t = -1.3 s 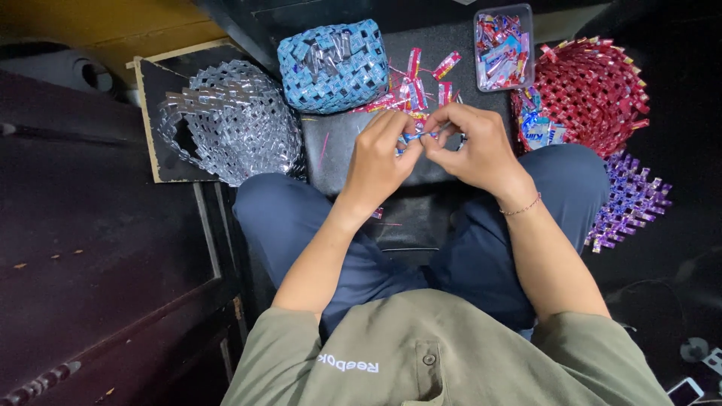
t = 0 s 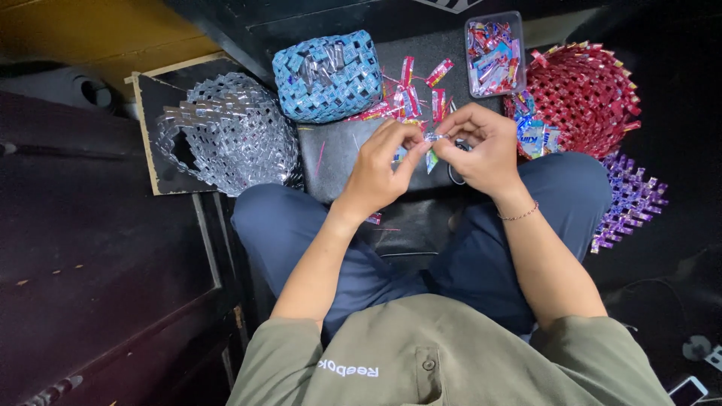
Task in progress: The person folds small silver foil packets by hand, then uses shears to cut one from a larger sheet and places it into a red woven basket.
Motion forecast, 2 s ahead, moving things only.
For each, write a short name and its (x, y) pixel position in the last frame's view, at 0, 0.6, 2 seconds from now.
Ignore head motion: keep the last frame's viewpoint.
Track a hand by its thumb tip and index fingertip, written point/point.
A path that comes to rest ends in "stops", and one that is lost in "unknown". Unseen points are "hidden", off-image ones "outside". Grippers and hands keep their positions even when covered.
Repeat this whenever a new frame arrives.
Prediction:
small blue and silver foil packet: (429, 141) (423, 129) (406, 109)
left hand: (427, 142)/(423, 140) (420, 137)/(413, 132) (400, 116)/(394, 120)
right hand: (434, 140)/(440, 129) (424, 148)/(431, 115) (409, 128)/(423, 103)

